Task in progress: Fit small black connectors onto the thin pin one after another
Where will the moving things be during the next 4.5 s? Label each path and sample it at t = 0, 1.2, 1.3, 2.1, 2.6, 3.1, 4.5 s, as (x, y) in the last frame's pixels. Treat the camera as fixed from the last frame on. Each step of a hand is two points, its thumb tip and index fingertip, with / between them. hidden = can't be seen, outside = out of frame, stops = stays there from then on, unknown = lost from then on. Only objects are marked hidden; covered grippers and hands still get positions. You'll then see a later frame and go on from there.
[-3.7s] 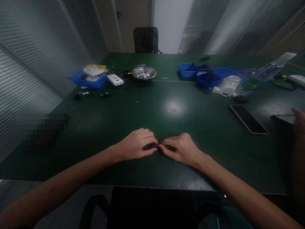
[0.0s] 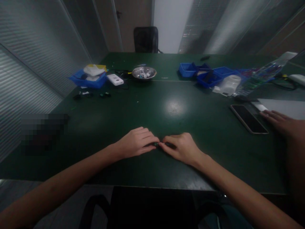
thin metal pin tool: (159, 144) (160, 141) (160, 141) (159, 141) (159, 142) (159, 142) (164, 132)
small black connector housing: (154, 144) hidden hidden (152, 139) (156, 141) (157, 142) (160, 152)
left hand: (155, 148)/(159, 143) (89, 103)/(85, 104) (89, 104)/(86, 104) (151, 143)/(150, 140) (155, 146)/(152, 144) (157, 146)/(153, 145) (156, 155)/(158, 156)
right hand: (161, 145)/(163, 145) (163, 143)/(165, 144) (163, 143)/(164, 144) (163, 142)/(166, 144) (162, 143)/(167, 145) (162, 143)/(166, 146) (168, 134)/(169, 137)

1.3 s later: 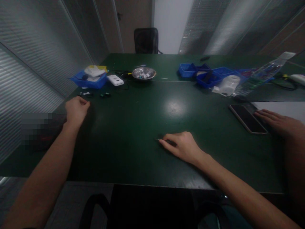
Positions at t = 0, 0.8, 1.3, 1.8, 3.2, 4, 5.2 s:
thin metal pin tool: (159, 140) (158, 140) (158, 140) (158, 141) (163, 131) stops
small black connector housing: hidden (151, 138) (155, 140) (155, 141) (158, 151) (101, 105) (102, 106)
left hand: (90, 104)/(87, 104) (150, 142)/(149, 139) (154, 145)/(151, 143) (156, 145)/(152, 144) (154, 154)/(157, 154) (102, 106)/(102, 101) (94, 105)/(94, 101)
right hand: (162, 142)/(163, 143) (162, 141)/(165, 143) (161, 142)/(165, 144) (161, 142)/(165, 145) (166, 133)/(168, 136) stops

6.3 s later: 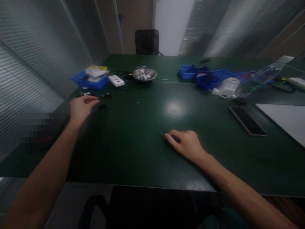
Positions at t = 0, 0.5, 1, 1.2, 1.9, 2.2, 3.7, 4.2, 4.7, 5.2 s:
thin metal pin tool: (164, 134) (163, 134) (164, 134) (164, 135) (162, 137) (161, 140) (165, 132) stops
small black connector housing: (102, 107) (101, 106) (101, 107) (101, 107) (142, 125) (155, 139) (155, 141) (134, 119) (102, 104) (101, 105)
right hand: (167, 136)/(168, 138) (167, 136)/(168, 138) (167, 136)/(169, 139) (167, 136)/(168, 139) (166, 139)/(168, 142) (164, 143)/(166, 144) (168, 135)/(167, 138) stops

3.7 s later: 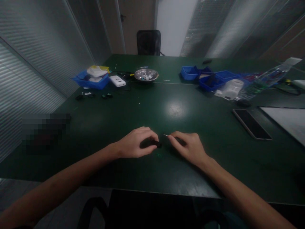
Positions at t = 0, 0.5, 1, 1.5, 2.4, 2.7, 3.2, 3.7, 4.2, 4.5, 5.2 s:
thin metal pin tool: (167, 135) (168, 135) (168, 135) (167, 135) (167, 135) (167, 135) (167, 135) (167, 136) (164, 141) (162, 144) (159, 145)
small black connector housing: (157, 144) (135, 121) (103, 105) (102, 106) (102, 106) (102, 106) (102, 106) (101, 106) (149, 131) (154, 142) (154, 142)
left hand: (156, 150)/(159, 145) (133, 126)/(138, 121) (103, 105)/(103, 101) (97, 104)/(98, 102) (100, 104)/(99, 100) (104, 106)/(103, 103) (101, 107)/(100, 104) (102, 106)/(101, 104) (148, 133)/(150, 129) (155, 146)/(157, 142) (156, 147)/(159, 144)
right hand: (170, 138)/(169, 141) (171, 138)/(170, 140) (171, 138)/(170, 141) (171, 138)/(170, 141) (171, 138)/(170, 141) (171, 138)/(170, 140) (171, 138)/(170, 141) (171, 138)/(170, 141) (167, 143)/(168, 146) (166, 147)/(168, 148) (163, 148)/(163, 148)

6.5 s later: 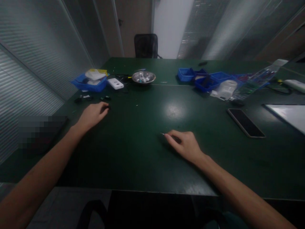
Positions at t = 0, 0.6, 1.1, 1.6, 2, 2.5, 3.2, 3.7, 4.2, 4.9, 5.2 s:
thin metal pin tool: (164, 134) (163, 135) (164, 135) (164, 135) (164, 136) (163, 136) (163, 136) (163, 137) (163, 137) (159, 146) (158, 147)
small black connector housing: (107, 107) (104, 108) (104, 108) (104, 108) (104, 108) (105, 108) (105, 108) (105, 109) (148, 137) (151, 146) (151, 146)
left hand: (109, 111)/(110, 106) (99, 108)/(97, 104) (96, 106)/(94, 104) (97, 106)/(98, 103) (99, 106)/(98, 102) (104, 107)/(103, 105) (104, 108)/(103, 106) (107, 109)/(106, 106) (147, 139)/(149, 137) (151, 150)/(154, 146) (152, 151)/(154, 147)
right hand: (167, 136)/(166, 138) (167, 137)/(166, 139) (167, 137)/(166, 139) (167, 137)/(166, 139) (167, 137)/(167, 140) (166, 138)/(166, 140) (166, 138)/(165, 140) (166, 138)/(166, 140) (166, 139)/(166, 143) (162, 148)/(165, 150) (161, 149)/(165, 151)

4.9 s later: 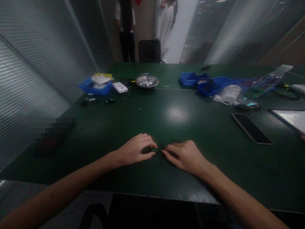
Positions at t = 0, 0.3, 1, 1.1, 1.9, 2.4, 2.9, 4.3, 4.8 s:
small black connector housing: (154, 150) (154, 150) (141, 142) (132, 145) (131, 145) (122, 130) (87, 112) stops
left hand: (154, 154)/(157, 151) (155, 155)/(157, 151) (140, 146)/(144, 143) (130, 148)/(136, 143) (119, 158)/(128, 151) (118, 133)/(124, 127) (85, 113)/(83, 109) (86, 111)/(86, 108) (86, 112)/(86, 110)

